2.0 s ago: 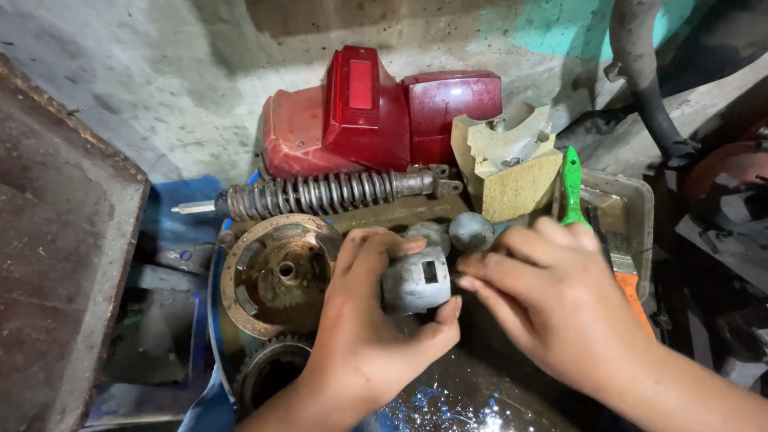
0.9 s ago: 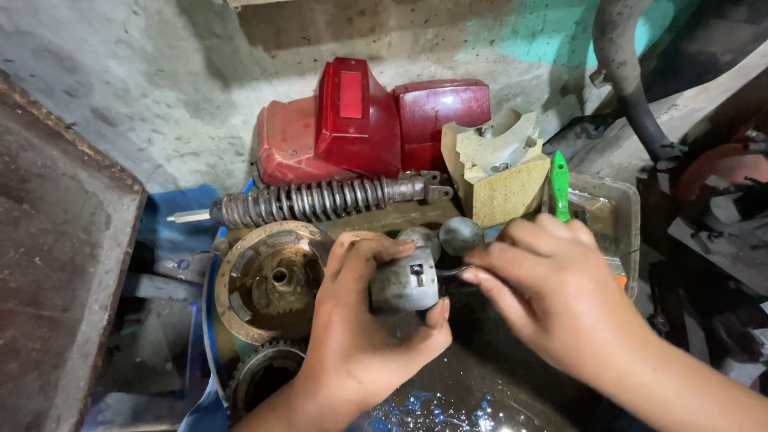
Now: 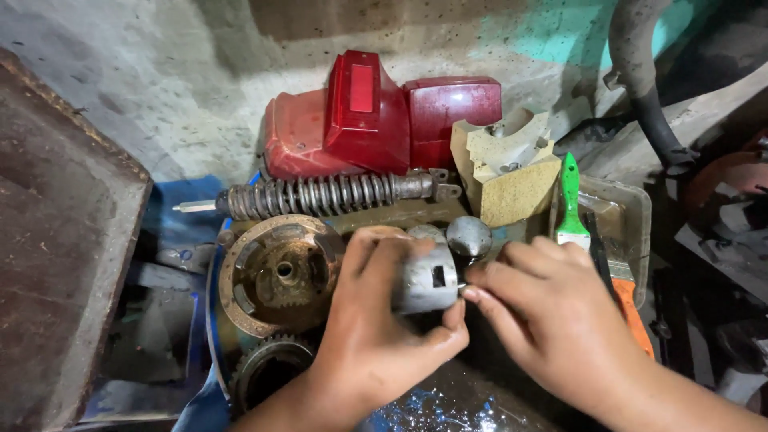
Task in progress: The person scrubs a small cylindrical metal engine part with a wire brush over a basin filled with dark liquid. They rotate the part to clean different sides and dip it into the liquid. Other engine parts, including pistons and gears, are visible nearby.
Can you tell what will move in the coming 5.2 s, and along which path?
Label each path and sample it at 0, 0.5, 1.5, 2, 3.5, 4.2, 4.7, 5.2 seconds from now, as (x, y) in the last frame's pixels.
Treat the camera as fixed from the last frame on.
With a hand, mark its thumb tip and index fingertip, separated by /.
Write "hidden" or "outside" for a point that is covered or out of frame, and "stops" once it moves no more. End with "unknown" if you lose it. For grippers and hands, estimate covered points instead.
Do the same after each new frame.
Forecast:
gray metal piston with rectangular port: (424, 280) (415, 272) (413, 274) (416, 274) (417, 277) (410, 274) (414, 279) (408, 274)
small black wire brush: (463, 287) (471, 267) (468, 268) (474, 264) (457, 287) (452, 278) (459, 275) (466, 262)
left hand: (448, 309)/(428, 250) (440, 299)/(417, 249) (441, 302)/(419, 250) (445, 301)/(418, 247) (440, 307)/(422, 250) (434, 302)/(414, 244) (442, 309)/(421, 251) (439, 299)/(413, 249)
right hand: (469, 295)/(474, 291) (484, 279)/(487, 263) (479, 284)/(480, 262) (492, 278)/(490, 257) (461, 291)/(458, 277) (467, 290)/(460, 267) (470, 283)/(468, 264) (482, 274)/(477, 250)

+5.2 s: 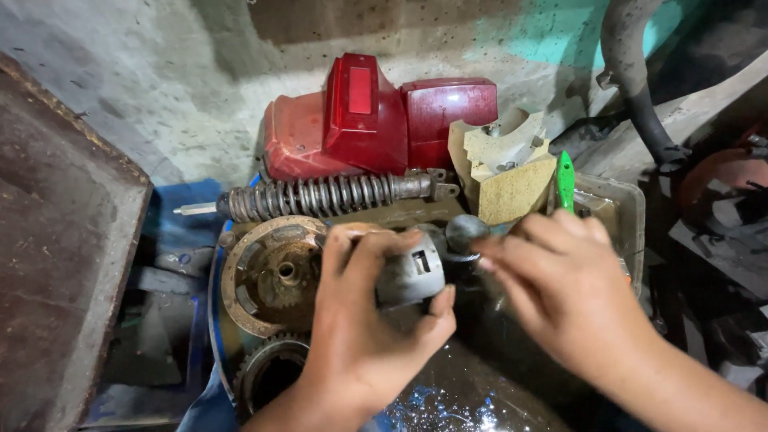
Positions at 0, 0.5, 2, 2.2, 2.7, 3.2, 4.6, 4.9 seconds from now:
gray metal piston with rectangular port: (410, 270) (419, 280) (417, 286) (420, 284) (422, 290) (418, 281) stops
small black wire brush: (467, 258) (456, 281) (458, 281) (462, 280) (465, 286) (467, 273) stops
left hand: (441, 295)/(415, 246) (447, 306)/(424, 250) (447, 313)/(423, 257) (450, 310)/(427, 257) (451, 319)/(430, 258) (451, 308)/(425, 257) stops
right hand: (482, 270)/(478, 246) (463, 287)/(462, 275) (468, 289)/(467, 273) (470, 286)/(471, 273) (477, 295)/(474, 282) (482, 281)/(475, 261) (487, 275)/(479, 258) (483, 277)/(484, 258)

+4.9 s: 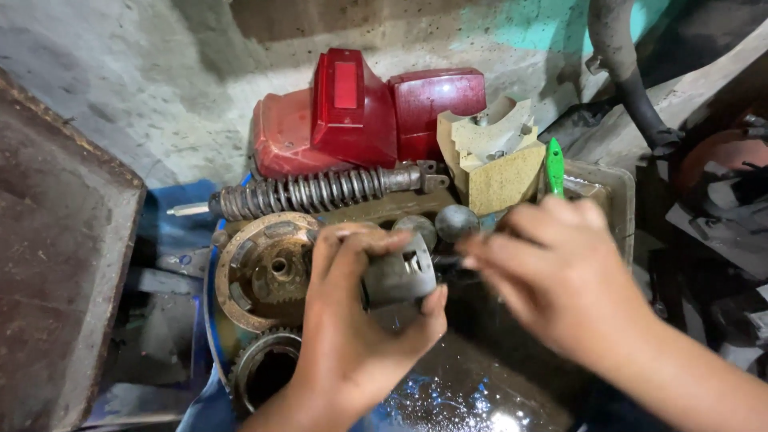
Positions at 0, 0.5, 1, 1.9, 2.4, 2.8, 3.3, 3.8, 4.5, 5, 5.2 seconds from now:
gray metal piston with rectangular port: (398, 271) (403, 269) (407, 271) (399, 268) (407, 281) (400, 278) (388, 269) (371, 265) (377, 268) (383, 287) (390, 281)
small black wire brush: (451, 260) (446, 272) (456, 262) (447, 264) (446, 281) (440, 276) (447, 253) (460, 247) (480, 244) (478, 266) (456, 282)
left hand: (434, 292)/(404, 244) (431, 295)/(407, 244) (435, 296)/(412, 241) (434, 292)/(403, 246) (437, 306)/(410, 255) (433, 302)/(407, 252) (427, 292)/(396, 247) (413, 279)/(380, 241) (355, 228)/(372, 227) (372, 233)/(381, 245) (384, 242)/(391, 251)
right hand: (469, 265)/(469, 246) (453, 275)/(454, 264) (467, 269)/(472, 252) (461, 270)/(470, 262) (452, 282)/(445, 270) (448, 280)/(445, 267) (465, 261)/(454, 244) (488, 259)/(477, 242) (527, 259)/(506, 231) (528, 280)/(514, 240) (496, 296)/(492, 271)

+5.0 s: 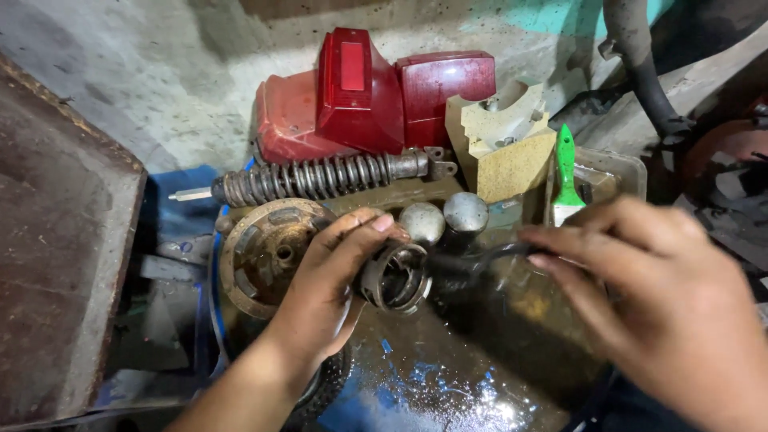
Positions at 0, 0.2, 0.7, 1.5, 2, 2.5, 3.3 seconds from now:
gray metal piston with rectangular port: (395, 276) (402, 269) (409, 269) (418, 269) (417, 272) (412, 264) (410, 261)
small black wire brush: (492, 254) (469, 271) (464, 260) (474, 261) (471, 268) (480, 263) (459, 260)
left hand: (384, 221)/(392, 233) (397, 229)/(402, 239) (446, 279)/(431, 253) (452, 293)/(437, 254) (449, 295)/(436, 257) (446, 285)/(429, 250) (444, 280)/(428, 240)
right hand: (543, 269)/(530, 229) (509, 285)/(505, 260) (492, 282)/(483, 261) (489, 284)/(497, 278) (486, 298)/(489, 282) (516, 285)/(510, 270) (468, 326)/(475, 278)

